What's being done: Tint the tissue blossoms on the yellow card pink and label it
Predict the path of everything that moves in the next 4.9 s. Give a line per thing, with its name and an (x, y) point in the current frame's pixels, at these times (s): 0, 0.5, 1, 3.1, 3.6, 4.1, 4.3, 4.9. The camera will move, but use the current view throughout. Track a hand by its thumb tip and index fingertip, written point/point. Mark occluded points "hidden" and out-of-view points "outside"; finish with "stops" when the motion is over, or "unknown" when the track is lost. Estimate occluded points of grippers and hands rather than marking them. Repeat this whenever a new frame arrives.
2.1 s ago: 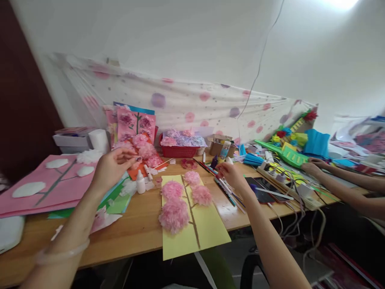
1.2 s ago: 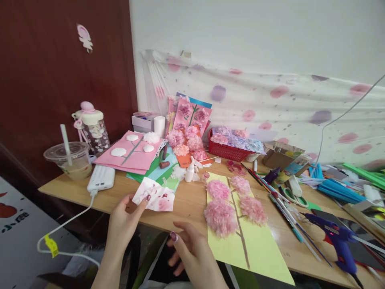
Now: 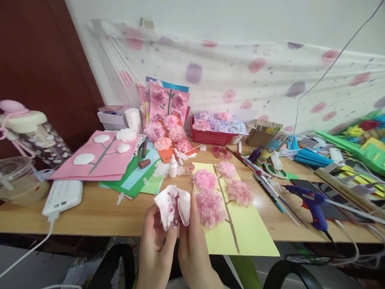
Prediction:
pink-stained white tissue: (173, 206) (163, 210) (211, 224) hidden hidden hidden hidden hidden
left hand: (175, 217)/(162, 201) (165, 211)/(162, 200) (199, 229)/(208, 213) outside (207, 217)/(205, 195) (177, 169)/(165, 159) (175, 171)/(166, 161) (173, 172)/(168, 164)
right hand: (182, 219)/(190, 192) (182, 231)/(180, 206) (227, 227)/(206, 215) outside unknown

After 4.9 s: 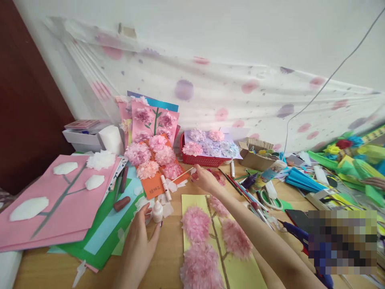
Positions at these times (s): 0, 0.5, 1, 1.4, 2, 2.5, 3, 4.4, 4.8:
small white glue bottle: (157, 211) (162, 212) (146, 215) (156, 206) (235, 184) (235, 181) stops
short white tube-shaped marker: (165, 188) (151, 185) (137, 182) (125, 180) stops
black dotted dual-tip brush pen: (261, 227) (261, 227) (261, 227) (261, 227) (261, 227) (261, 227) (261, 227) (275, 264) (268, 256)
turquoise pen cap: (278, 253) (278, 253) (278, 253) (278, 253) (278, 253) (278, 253) (278, 253) outside outside
left hand: (156, 221)/(150, 206) (161, 219)/(160, 211) (148, 220)/(146, 213) (156, 219)/(155, 206) (179, 229)/(187, 225) (178, 233)/(186, 218) (184, 229)/(188, 212) outside/(226, 257) outside

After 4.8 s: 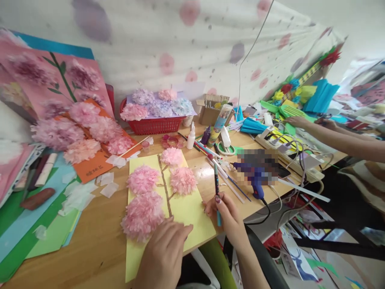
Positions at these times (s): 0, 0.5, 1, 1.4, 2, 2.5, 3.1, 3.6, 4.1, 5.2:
black dotted dual-tip brush pen: (217, 193) (214, 206) (238, 258) (250, 238) (259, 204) (233, 200) (230, 206) (231, 209) (229, 208) (220, 205)
pale green pen cap: (216, 169) (200, 188) (207, 216) (215, 248) (174, 256) (154, 241) (109, 175) (127, 171) (169, 167) (181, 169)
turquoise pen cap: (219, 218) (237, 223) (265, 231) (289, 218) (288, 193) (261, 192) (255, 216) (256, 215) (253, 213) (250, 207)
left hand: (181, 234)/(192, 226) (200, 240)/(201, 224) (206, 262)/(209, 272) (199, 261)/(203, 259) (175, 250)/outside (156, 241)/(166, 257) (118, 180)/(109, 191) (129, 175)/(117, 187) (166, 177)/(165, 177) (183, 199)/(181, 176)
right hand: (217, 197)/(211, 206) (223, 212)/(212, 208) (207, 230)/(209, 236) (218, 210)/(216, 198) (240, 178)/(247, 208) (222, 176)/(220, 201) (217, 187)/(207, 194) (214, 189)/(204, 200) (209, 192)/(202, 202) (202, 193)/(211, 207)

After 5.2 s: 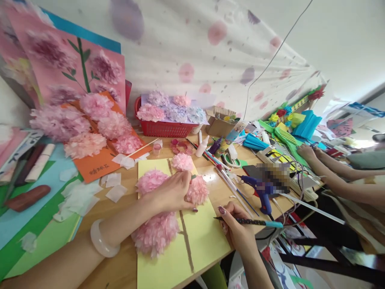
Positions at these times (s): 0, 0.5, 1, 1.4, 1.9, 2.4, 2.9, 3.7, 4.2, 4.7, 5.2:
black dotted dual-tip brush pen: (245, 221) (241, 223) (235, 237) (238, 241) (235, 237) (230, 238) (230, 226) (239, 217) (232, 211) (235, 214) (241, 219)
pale green pen cap: (193, 177) (193, 176) (192, 174) (193, 175) (191, 176) (191, 189) (187, 190) (201, 208) (207, 217) (212, 223) (204, 223)
turquoise pen cap: (274, 225) (267, 215) (259, 229) (264, 237) (263, 236) (251, 228) (254, 220) (271, 225) (262, 204) (265, 205) (269, 219)
left hand: (195, 210)/(193, 184) (195, 208)/(191, 184) (193, 206)/(190, 181) (195, 202)/(189, 183) (198, 198)/(189, 183) (194, 220)/(188, 197) (192, 207)/(186, 197) (195, 209)/(196, 207) (200, 219)/(196, 227) (201, 227)/(204, 241) (214, 216)/(222, 220)
right hand: (219, 206)/(225, 221) (208, 216)/(225, 230) (204, 236)/(221, 248) (204, 234)/(220, 248) (204, 223)/(219, 242) (205, 238)/(219, 251) (201, 218)/(215, 234) (213, 202)/(218, 214) (237, 197)/(212, 214) (235, 197)/(213, 220) (235, 205)/(198, 193)

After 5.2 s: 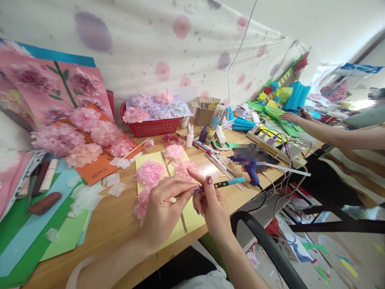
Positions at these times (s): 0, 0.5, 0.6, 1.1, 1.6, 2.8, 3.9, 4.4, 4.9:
black dotted dual-tip brush pen: (215, 185) (203, 190) (204, 188) (204, 193) (206, 194) (260, 227) (327, 243) (262, 219) (245, 238)
pale green pen cap: (189, 196) (180, 196) (181, 193) (179, 200) (177, 196) hidden hidden hidden (295, 244)
turquoise pen cap: (236, 181) (231, 182) (233, 183) (229, 187) (232, 193) (287, 243) (362, 259) (260, 205) (222, 203)
left hand: (193, 187)/(200, 189) (181, 166)/(179, 175) (181, 164)/(179, 176) (195, 198)/(196, 189) (192, 187)/(193, 196) (227, 187)/(279, 208) (224, 202)/(284, 245) (243, 231)/(257, 228) (214, 229)/(206, 246)
right hand: (207, 175)/(183, 174) (211, 176)/(185, 172) (211, 175)/(188, 171) (213, 175)/(189, 174) (220, 176)/(190, 176) (243, 217)/(241, 189) (304, 215)/(293, 235) (242, 222)/(245, 187) unknown

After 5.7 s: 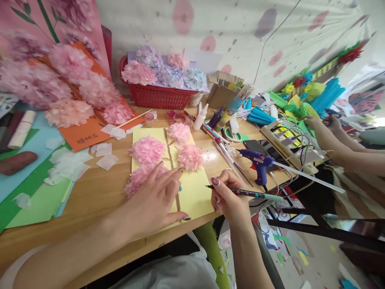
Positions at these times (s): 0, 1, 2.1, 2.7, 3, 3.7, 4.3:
black dotted dual-tip brush pen: (242, 193) (230, 189) (204, 187) (210, 201) (211, 202) (210, 202) (210, 198)
pale green pen cap: (274, 198) (258, 192) (226, 178) (232, 195) (233, 197) (232, 197) (231, 191)
turquoise pen cap: (180, 189) hidden (163, 184) (164, 186) (165, 187) (165, 187) (161, 182)
left hand: (190, 210)/(185, 188) (171, 181)/(177, 178) (155, 186)/(159, 181) (154, 187)/(159, 183) (155, 186)/(158, 185) (155, 187)/(158, 186) (149, 183)/(157, 183)
right hand: (211, 178)/(218, 190) (203, 174)/(212, 190) (181, 188)/(194, 196) (183, 197)/(197, 207) stops

